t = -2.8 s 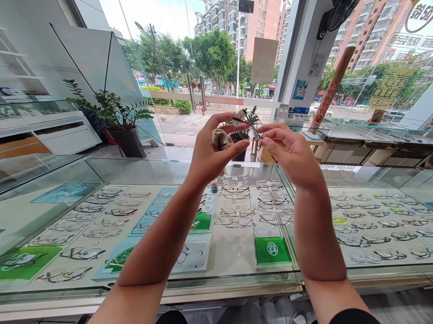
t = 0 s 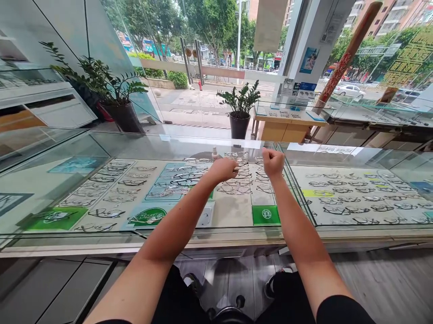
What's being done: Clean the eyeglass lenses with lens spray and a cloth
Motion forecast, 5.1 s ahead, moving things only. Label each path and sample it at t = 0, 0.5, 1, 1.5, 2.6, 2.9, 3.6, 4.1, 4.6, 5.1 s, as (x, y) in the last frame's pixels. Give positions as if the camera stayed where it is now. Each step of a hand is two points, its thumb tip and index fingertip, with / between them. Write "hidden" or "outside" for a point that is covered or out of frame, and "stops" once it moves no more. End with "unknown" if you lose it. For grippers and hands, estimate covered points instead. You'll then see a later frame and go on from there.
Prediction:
beige cleaning cloth: (235, 169) (235, 166) (233, 159) (230, 152) (230, 154) (232, 155) (231, 153) (231, 153) (231, 159) (220, 179)
left hand: (234, 174)/(233, 175) (234, 169)/(233, 171) (234, 167)/(234, 170) (242, 151)/(240, 153) (245, 152)/(243, 156) (243, 154)/(241, 158) (244, 151)/(243, 155) (246, 151)/(243, 155) (248, 153)/(244, 154) (238, 169)/(237, 164)
right hand: (264, 148)/(271, 161) (260, 148)/(270, 162) (256, 147)/(267, 164) (246, 155)/(248, 158) (250, 153)/(252, 156) (264, 148)/(265, 147) (260, 156)/(261, 145) (246, 158)/(247, 152) (240, 158)/(241, 153) (249, 154)/(247, 149)

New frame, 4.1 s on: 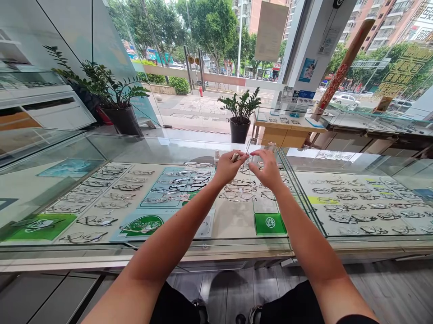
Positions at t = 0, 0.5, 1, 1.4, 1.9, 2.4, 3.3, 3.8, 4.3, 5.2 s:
beige cleaning cloth: (235, 157) (235, 164) (222, 185) (235, 210) (243, 216) (243, 220) stops
small lens spray bottle: (216, 159) (216, 159) (216, 159) (216, 159) (216, 159) (216, 159) (217, 158) (226, 149) (234, 158) (240, 161)
left hand: (250, 155)/(246, 160) (252, 158)/(247, 158) (240, 174)/(240, 170) (254, 208)/(246, 203) (259, 207)/(259, 207) (249, 216)/(249, 215) (222, 164)/(217, 156) (231, 143)/(230, 142) (238, 143)/(238, 159) (243, 150)/(240, 162)
right hand: (250, 163)/(250, 156) (243, 162)/(244, 158) (252, 158)/(250, 154) (253, 158)/(251, 154) (254, 157)/(252, 153) (254, 157)/(252, 153) (255, 155)/(252, 155) (255, 154)/(251, 158) (249, 160)/(244, 166) (257, 152)/(251, 156)

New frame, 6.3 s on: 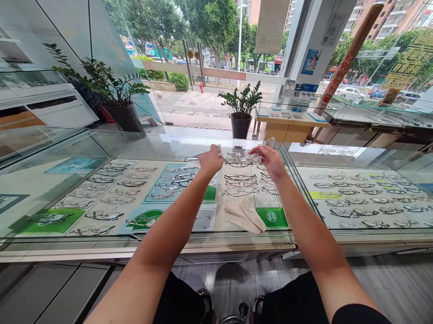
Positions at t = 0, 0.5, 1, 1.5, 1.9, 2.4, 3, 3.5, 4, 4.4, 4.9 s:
beige cleaning cloth: (244, 214) (244, 214) (244, 214) (245, 221) (248, 205) (238, 159) (247, 160) (251, 164) (254, 164) stops
left hand: (220, 159)/(217, 150) (221, 157)/(215, 146) (259, 192)/(258, 193) (260, 224)/(262, 225) (268, 184)/(260, 183) (237, 134)/(231, 143) (248, 141)/(240, 147) (256, 149)/(252, 153) (260, 159)/(259, 162) stops

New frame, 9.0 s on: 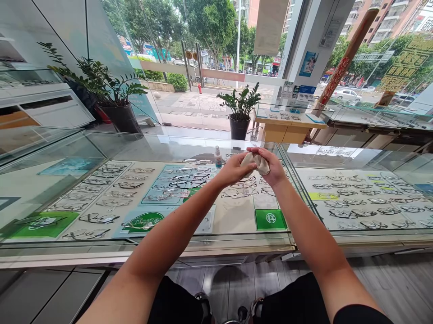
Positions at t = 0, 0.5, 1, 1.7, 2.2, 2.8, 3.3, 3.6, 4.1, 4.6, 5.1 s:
beige cleaning cloth: (256, 162) (252, 167) (242, 157) (241, 155) (242, 158) (243, 159) (242, 158) (241, 159) (241, 162) stops
left hand: (261, 163)/(254, 165) (258, 152)/(252, 163) (239, 135)/(243, 150) (238, 134)/(248, 144) (245, 143)/(244, 153) (253, 154)/(249, 152) (254, 154)/(249, 152) (252, 150)/(247, 153) (246, 141)/(242, 155) (249, 143)/(241, 155) (255, 153)/(244, 154)
right hand: (257, 149)/(252, 150) (255, 150)/(247, 150) (262, 146)/(258, 152) (250, 156)/(250, 160) (252, 156)/(249, 161) (253, 156)/(251, 161) (252, 156)/(249, 161) (250, 158)/(248, 164) (248, 160)/(247, 168) stops

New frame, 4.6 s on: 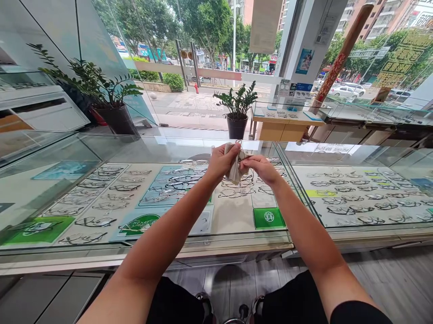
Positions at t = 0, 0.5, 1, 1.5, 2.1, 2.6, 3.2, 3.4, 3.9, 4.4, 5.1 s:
beige cleaning cloth: (236, 163) (234, 162) (234, 162) (236, 160) (236, 160) (235, 160) (237, 158) (237, 156) (236, 160) (217, 146) (232, 154)
left hand: (244, 143)/(237, 155) (250, 152)/(240, 154) (251, 155)/(242, 153) (248, 153)/(247, 153) (249, 152)/(248, 154) (245, 144)/(242, 153) (239, 142)/(244, 148) (245, 150)/(247, 148) (240, 139)/(238, 154) (225, 131)/(226, 143) (225, 138)/(230, 139)
right hand: (241, 162)/(242, 170) (242, 162)/(242, 169) (243, 160)/(243, 165) (244, 158)/(243, 164) (244, 159)/(243, 165) (241, 159)/(242, 168) (246, 156)/(245, 164) (248, 155)/(248, 163) (242, 159)/(242, 166) (256, 147)/(254, 155) (241, 156)/(240, 163)

